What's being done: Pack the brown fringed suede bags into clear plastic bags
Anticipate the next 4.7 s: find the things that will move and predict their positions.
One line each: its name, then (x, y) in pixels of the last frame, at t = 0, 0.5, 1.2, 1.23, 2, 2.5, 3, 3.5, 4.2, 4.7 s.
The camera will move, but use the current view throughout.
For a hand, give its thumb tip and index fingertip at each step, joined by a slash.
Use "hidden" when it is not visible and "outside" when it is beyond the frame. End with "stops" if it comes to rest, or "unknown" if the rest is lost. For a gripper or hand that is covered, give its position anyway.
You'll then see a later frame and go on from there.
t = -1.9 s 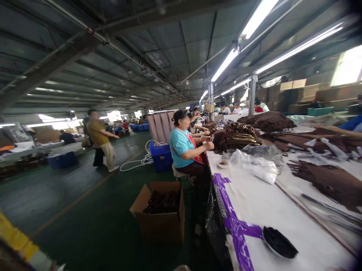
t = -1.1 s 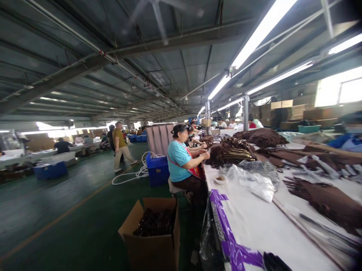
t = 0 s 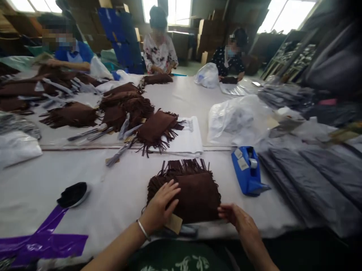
brown fringed suede bag: (188, 196) (185, 192) (195, 194) (194, 195) (181, 198) (180, 194) (180, 196) (177, 202) (181, 200) (184, 199)
left hand: (174, 200)/(181, 189) (212, 214)/(219, 205) (191, 200)/(199, 190) (184, 196)/(190, 186) (147, 172)/(153, 180) (176, 156)/(182, 167) (180, 218)/(185, 197) (139, 211)/(145, 203) (165, 212)/(166, 210) (91, 197)/(94, 194)
right hand: (234, 206)/(221, 207) (239, 214)/(216, 214) (237, 182)/(217, 172) (230, 183)/(214, 173) (221, 173)/(212, 179) (190, 157)/(185, 164) (198, 215)/(187, 201) (171, 195)/(166, 182) (172, 195)/(168, 183) (172, 205)/(167, 184)

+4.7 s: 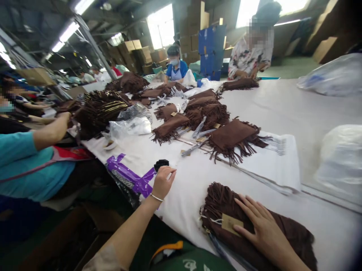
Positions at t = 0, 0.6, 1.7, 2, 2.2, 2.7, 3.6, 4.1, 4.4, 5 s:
brown fringed suede bag: (255, 230) (255, 222) (240, 216) (269, 223) (277, 225) (279, 221) (321, 252) stops
clear plastic bag: hidden hidden hidden hidden hidden (274, 153) (313, 168) (356, 206) (277, 176) (279, 169)
left hand: (176, 172)/(177, 171) (185, 172)/(187, 166) (168, 168)/(170, 166) (180, 160)/(180, 160) (230, 168)/(236, 165) (248, 162)/(245, 164) (287, 174)/(277, 177) (307, 186)/(293, 182) (287, 207)/(271, 196) (221, 161)/(223, 151)
right hand: (238, 225)/(236, 200) (222, 201)/(219, 181) (217, 207)/(211, 197) (219, 206)/(214, 194) (219, 207)/(214, 194) (217, 208)/(214, 194) (288, 179)/(272, 176) (321, 206)/(318, 187) (317, 212)/(310, 207) outside

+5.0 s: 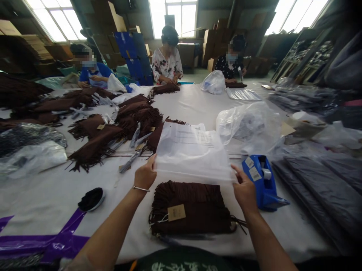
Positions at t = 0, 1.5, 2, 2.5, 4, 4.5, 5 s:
brown fringed suede bag: (191, 209) (191, 209) (166, 227) (184, 202) (182, 188) (181, 192) (175, 193)
clear plastic bag: (192, 154) (186, 206) (186, 220) (191, 191) (182, 196) (183, 201) (175, 202)
left hand: (154, 165)/(155, 155) (143, 238)/(148, 231) (135, 261)/(142, 240) (138, 177)/(144, 167) unknown
right hand: (232, 178)/(235, 166) (225, 227)/(222, 219) unknown

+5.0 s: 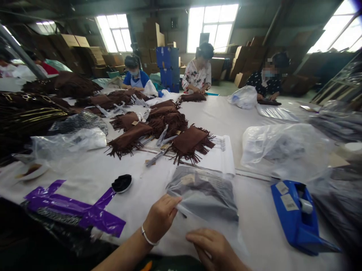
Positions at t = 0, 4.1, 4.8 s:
left hand: (177, 205)/(184, 199) (166, 226)/(184, 218) (160, 231)/(183, 219)
right hand: (200, 242)/(186, 233) (202, 203)/(202, 191) (251, 252)/(232, 235)

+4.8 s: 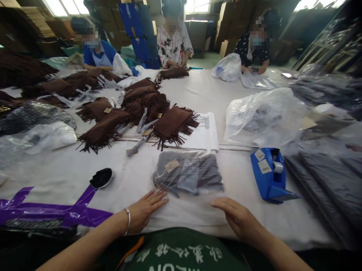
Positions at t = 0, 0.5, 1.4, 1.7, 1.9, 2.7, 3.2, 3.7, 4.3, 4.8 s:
brown fringed suede bag: (188, 173) (188, 173) (189, 191) (190, 189) (187, 187) (188, 185) (188, 185) (187, 188) (188, 189) (186, 192)
clear plastic bag: (188, 184) (188, 178) (190, 192) (190, 190) (188, 188) (189, 185) (189, 187) (187, 189) (187, 191) (184, 193)
left hand: (147, 218)/(168, 202) (150, 192)/(154, 194) (186, 191)/(183, 191) (186, 187)/(182, 189) (186, 186)/(183, 188) (188, 188)/(182, 186) (186, 185)/(182, 188) (184, 186)/(182, 188) (182, 188)/(180, 188) (161, 187)/(159, 190)
right hand: (230, 216)/(214, 207) (226, 198)/(220, 193) (223, 202)/(225, 192) (220, 194)/(222, 197) (239, 193)/(238, 191) (309, 199)/(302, 198) (301, 208)/(320, 205) (200, 190)/(189, 172) (203, 178)/(202, 166) (162, 185)/(169, 189)

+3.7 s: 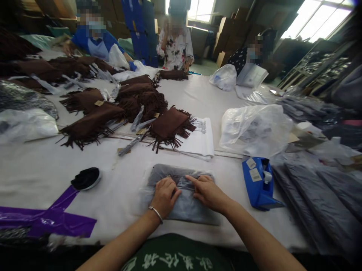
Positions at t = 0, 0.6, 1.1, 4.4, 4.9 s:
brown fringed suede bag: (93, 123) (93, 123) (93, 123) (96, 122) (119, 131)
left hand: (179, 191)/(177, 193) (178, 193)/(175, 192) (155, 191)/(152, 194) (78, 119)/(75, 120) unknown
right hand: (195, 195)/(186, 177) (199, 183)/(199, 171) (157, 189)/(164, 193) unknown

